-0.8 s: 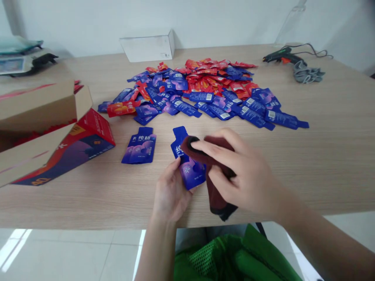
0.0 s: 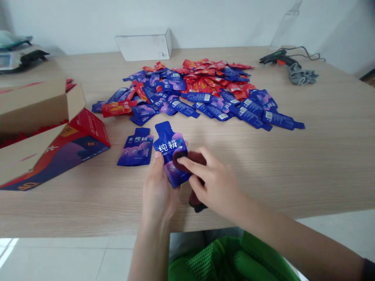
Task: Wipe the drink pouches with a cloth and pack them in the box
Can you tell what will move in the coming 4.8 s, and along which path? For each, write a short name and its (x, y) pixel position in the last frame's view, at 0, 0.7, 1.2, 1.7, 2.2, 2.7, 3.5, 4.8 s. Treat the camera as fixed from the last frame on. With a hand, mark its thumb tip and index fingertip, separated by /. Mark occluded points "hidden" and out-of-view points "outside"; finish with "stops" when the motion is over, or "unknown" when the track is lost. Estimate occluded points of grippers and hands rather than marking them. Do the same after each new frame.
dark maroon cloth: (196, 176) (222, 188) (243, 175) (248, 176) (206, 168) (195, 168) (199, 189) (232, 205)
blue drink pouch: (173, 156) (180, 150) (192, 172) (186, 163) (193, 183) (182, 166) (173, 161) (152, 139)
left hand: (160, 149)/(174, 139) (165, 144)/(179, 132) (191, 162)/(196, 153) (189, 162)/(189, 151) (191, 169)/(197, 166) (167, 154)/(190, 145) (153, 149)/(173, 138) (160, 139)/(144, 129)
right hand: (195, 172)/(177, 161) (220, 179)/(202, 170) (237, 154)/(224, 138) (244, 151)/(232, 134) (205, 154)/(189, 147) (196, 178)/(175, 162) (199, 198)/(178, 193) (238, 194)/(217, 183)

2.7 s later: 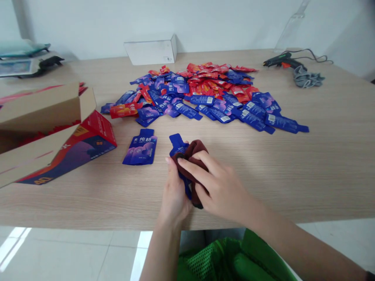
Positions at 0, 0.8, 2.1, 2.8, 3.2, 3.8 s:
dark maroon cloth: (195, 168) (198, 188) (230, 205) (256, 200) (264, 192) (227, 143)
blue drink pouch: (183, 165) (174, 160) (155, 140) (155, 146) stops
blue drink pouch: (187, 111) (187, 111) (187, 111) (192, 110) (190, 98) (210, 166)
left hand: (168, 154)/(190, 145) (155, 149)/(175, 138) (162, 139)/(148, 130) (182, 113)/(192, 106) (188, 104)/(187, 102) (209, 157)/(207, 140)
right hand: (196, 177)/(176, 161) (199, 197)/(178, 191) (236, 194)/(216, 183) (265, 199)/(243, 183) (270, 194)/(248, 179) (234, 143)/(205, 128)

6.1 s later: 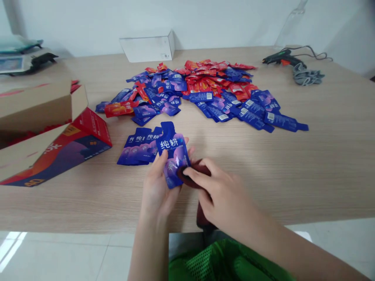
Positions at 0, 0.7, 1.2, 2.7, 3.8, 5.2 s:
dark maroon cloth: (203, 187) (238, 181) (201, 160) (206, 168) (269, 155) (269, 155)
blue drink pouch: (173, 157) (177, 171) (191, 177) (180, 167) (185, 166) (159, 147)
left hand: (167, 146)/(177, 137) (174, 158)/(178, 150) (196, 163)/(195, 152) (177, 155)/(176, 140) (202, 186)/(184, 151) (143, 171)/(153, 156)
right hand: (202, 184)/(181, 172) (237, 160)/(216, 144) (206, 155)/(183, 142) (205, 159)/(182, 146) (200, 174)/(194, 162) (156, 152)/(155, 149)

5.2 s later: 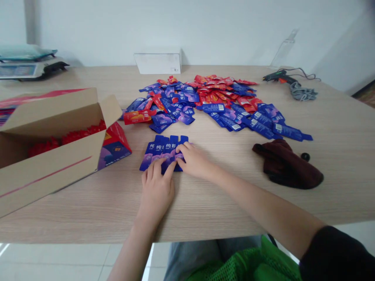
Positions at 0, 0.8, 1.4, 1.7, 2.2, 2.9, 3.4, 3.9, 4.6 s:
dark maroon cloth: (288, 164) (288, 164) (288, 164) (278, 161) (247, 169) (287, 166) (234, 172) (256, 200) (240, 210)
blue drink pouch: (231, 123) (234, 114) (237, 173) (233, 178) (231, 180) (227, 176) (221, 162) (213, 170) (210, 172)
left hand: (167, 177)/(175, 162) (208, 178)/(214, 174) (238, 175)/(240, 169) (241, 184)/(238, 175) (244, 186)/(235, 173) (217, 168)/(231, 166) (212, 169)/(220, 161) (207, 165)/(216, 163) (199, 164)/(210, 158)
right hand: (177, 159)/(176, 155) (245, 118)/(239, 118) (271, 161)/(263, 160) (266, 157)/(266, 144) (240, 162)/(230, 153) (277, 156)/(282, 132) (231, 182)/(218, 167) (242, 189)/(228, 171) (234, 210)/(214, 203)

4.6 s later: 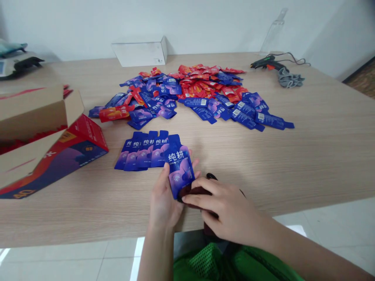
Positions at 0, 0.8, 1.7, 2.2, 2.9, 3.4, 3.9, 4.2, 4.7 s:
dark maroon cloth: (208, 205) (208, 209) (231, 207) (249, 195) (223, 170) (218, 175) (220, 175) (221, 180) (234, 205)
blue drink pouch: (179, 168) (182, 167) (178, 172) (202, 174) stops
left hand: (168, 161)/(183, 153) (171, 163)/(184, 152) (169, 169)/(176, 155) (209, 177)/(193, 159) (205, 196)/(207, 181) (204, 195)/(205, 185) (205, 195)/(206, 183) (205, 193)/(197, 175) (210, 202)/(194, 175)
right hand: (203, 205)/(182, 199) (199, 213)/(180, 204) (221, 195)/(202, 186) (236, 176)/(223, 165) (205, 159)/(196, 157) (204, 161)/(195, 157) (207, 160)/(198, 156) (208, 161)/(198, 157) (213, 190)/(199, 188)

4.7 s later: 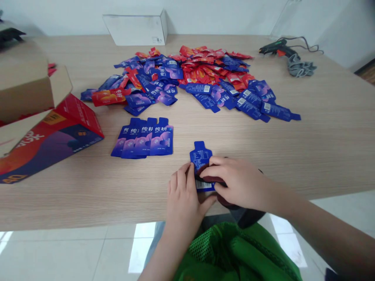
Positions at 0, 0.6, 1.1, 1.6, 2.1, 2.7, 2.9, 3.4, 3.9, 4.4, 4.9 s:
dark maroon cloth: (234, 195) (235, 197) (237, 179) (237, 171) (261, 206) (267, 135) stops
blue drink pouch: (202, 166) (202, 166) (203, 168) (204, 168) (204, 168) (205, 167) (205, 166) (191, 135) (166, 138) (167, 137) (170, 135)
left hand: (209, 192)/(194, 165) (203, 189)/(194, 161) (207, 187)/(197, 162) (206, 187)/(197, 163) (208, 189)/(197, 162) (210, 188)/(193, 164) (209, 187)/(194, 164) (173, 171)/(170, 151) (163, 165)/(163, 152) (158, 164)/(159, 152) (187, 178)/(197, 177)
right hand: (214, 181)/(199, 178) (215, 192)/(204, 194) (217, 167)/(204, 164) (219, 158)/(207, 156) (238, 180)/(220, 178) (247, 131)/(251, 116) (229, 163)/(223, 160) (196, 146)/(190, 135) (165, 151)/(168, 134) (178, 135)/(173, 125) (210, 99)/(209, 96)

